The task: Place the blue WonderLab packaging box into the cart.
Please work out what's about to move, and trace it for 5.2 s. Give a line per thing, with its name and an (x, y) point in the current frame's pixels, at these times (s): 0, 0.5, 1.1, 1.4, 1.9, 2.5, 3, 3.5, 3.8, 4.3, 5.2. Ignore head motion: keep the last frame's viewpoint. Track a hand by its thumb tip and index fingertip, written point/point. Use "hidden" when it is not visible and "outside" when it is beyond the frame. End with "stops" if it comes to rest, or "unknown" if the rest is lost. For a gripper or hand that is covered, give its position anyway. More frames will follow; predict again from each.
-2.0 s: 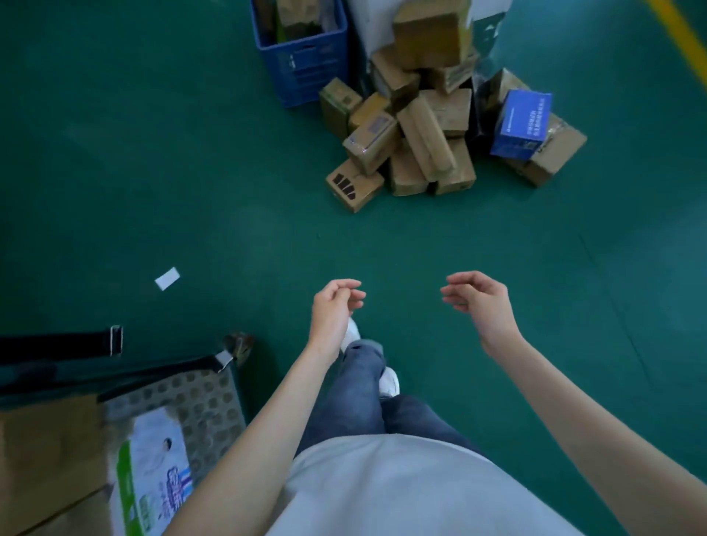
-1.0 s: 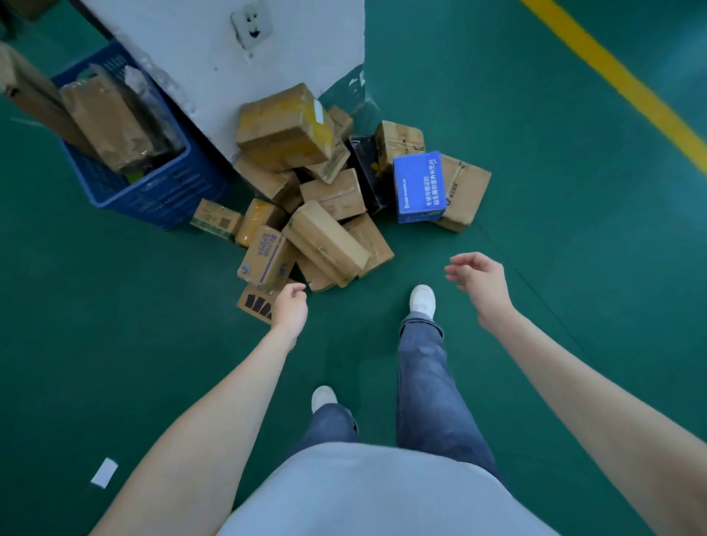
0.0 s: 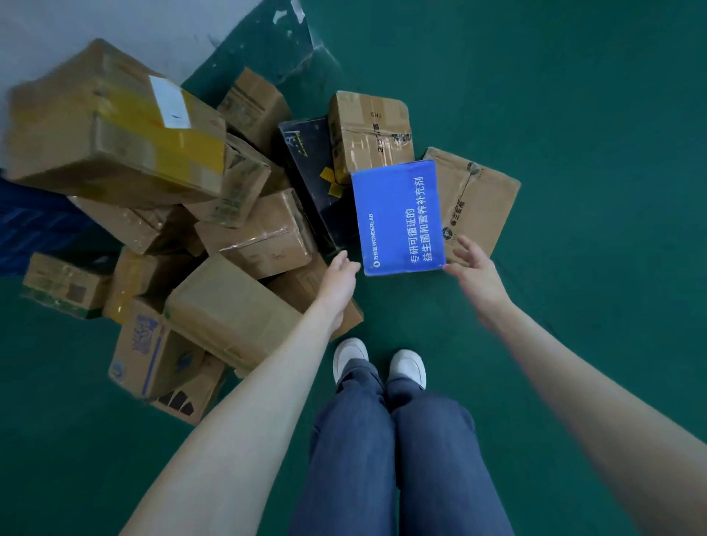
blue WonderLab box: (398, 218) (399, 215) (404, 446) hidden hidden hidden hidden hidden hidden hidden outside
left hand: (354, 263)/(343, 252) (372, 255)/(362, 231) unknown
right hand: (445, 269)/(456, 238) (428, 257)/(438, 224) unknown

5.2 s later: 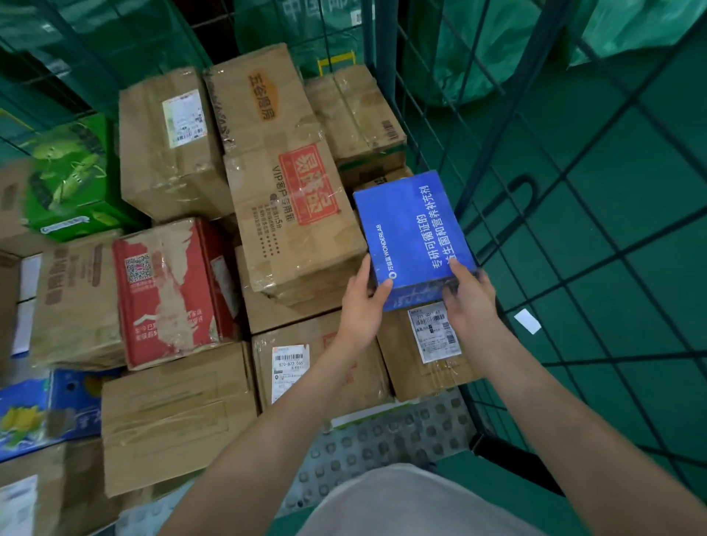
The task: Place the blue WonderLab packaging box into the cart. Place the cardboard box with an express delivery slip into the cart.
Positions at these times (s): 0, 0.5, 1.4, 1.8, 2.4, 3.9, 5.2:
blue WonderLab box: (414, 238) (395, 199) (390, 188) stops
left hand: (397, 277)/(380, 253) (328, 269)/(326, 240) (314, 321)/(327, 309) (292, 461)/(312, 468) outside outside outside
right hand: (446, 265)/(455, 264) (423, 217)/(423, 223) (415, 274)/(409, 266) (410, 469)/(403, 467) outside unknown

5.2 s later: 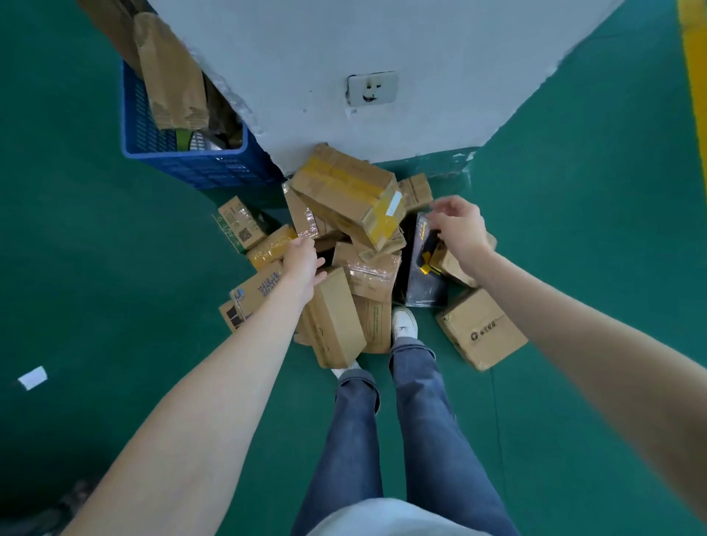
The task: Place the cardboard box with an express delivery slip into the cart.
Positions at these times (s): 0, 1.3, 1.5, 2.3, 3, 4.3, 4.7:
yellow-taped cardboard box with delivery slip: (348, 196) (349, 275) (319, 315) outside outside outside outside
left hand: (308, 244)/(310, 240) (323, 340)/(307, 331) (294, 424)/(267, 398) outside outside outside outside
right hand: (437, 219)/(429, 208) (378, 303)/(391, 262) (343, 387)/(359, 306) outside outside outside outside

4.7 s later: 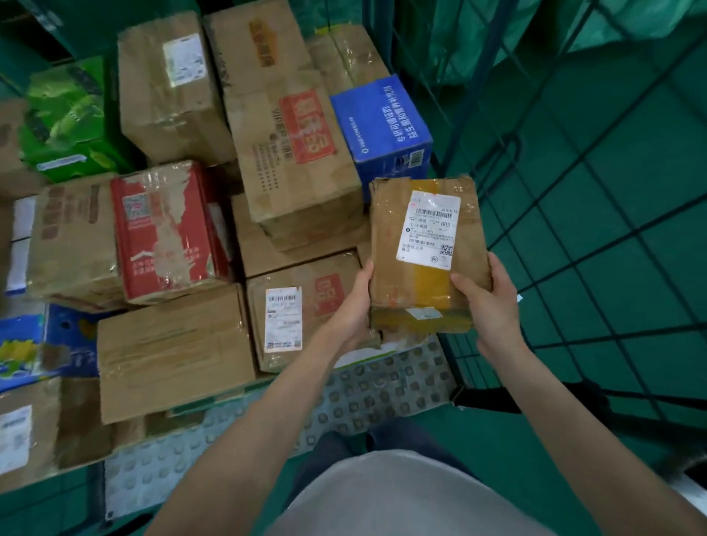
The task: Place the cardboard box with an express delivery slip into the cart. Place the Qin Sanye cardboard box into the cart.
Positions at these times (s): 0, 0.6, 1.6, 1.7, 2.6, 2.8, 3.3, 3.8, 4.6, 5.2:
yellow-taped cardboard box with delivery slip: (429, 252) (421, 221) stops
left hand: (369, 261)/(397, 273) (392, 231)/(381, 230) (367, 281)/(376, 276) (365, 302)/(380, 300) outside outside outside outside outside outside
right hand: (453, 275)/(475, 251) (451, 226)/(476, 233) (470, 282)/(469, 282) (469, 311)/(470, 303) outside outside outside outside outside outside

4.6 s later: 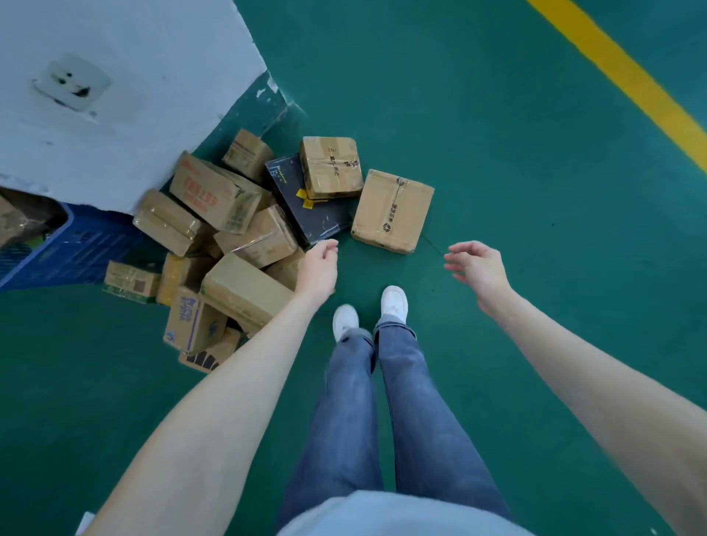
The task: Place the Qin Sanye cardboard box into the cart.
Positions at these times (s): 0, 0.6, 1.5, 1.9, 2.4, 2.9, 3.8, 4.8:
square Qin Sanye cardboard box: (392, 211) (392, 211) (401, 178) (321, 230) (257, 373) outside outside outside
left hand: (327, 249)/(336, 240) (360, 215)/(354, 207) (327, 201)/(320, 182) (237, 291)/(244, 285) (215, 503)/(226, 475) outside outside outside
right hand: (457, 258)/(451, 252) (413, 235)/(427, 227) (444, 212)/(451, 186) (389, 234)/(387, 198) (301, 350)/(275, 314) outside outside outside

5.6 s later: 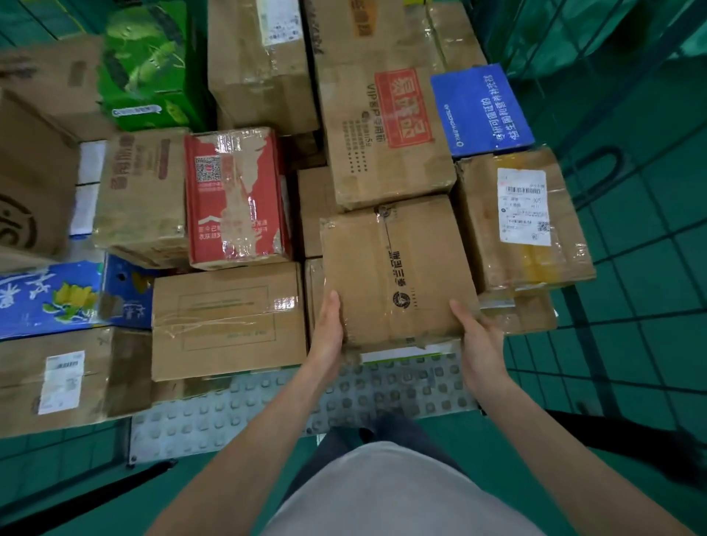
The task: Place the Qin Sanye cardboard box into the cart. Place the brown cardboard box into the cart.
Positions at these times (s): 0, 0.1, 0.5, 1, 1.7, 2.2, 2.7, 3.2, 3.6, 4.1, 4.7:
left hand: (334, 288)/(341, 288) (337, 285)/(338, 286) (335, 285)/(332, 286) (304, 338)/(320, 336) (385, 446)/(395, 465) outside outside outside outside outside outside
right hand: (447, 303)/(451, 301) (446, 301)/(448, 302) (451, 295)/(450, 298) (465, 356)/(465, 347) outside outside outside outside outside outside outside

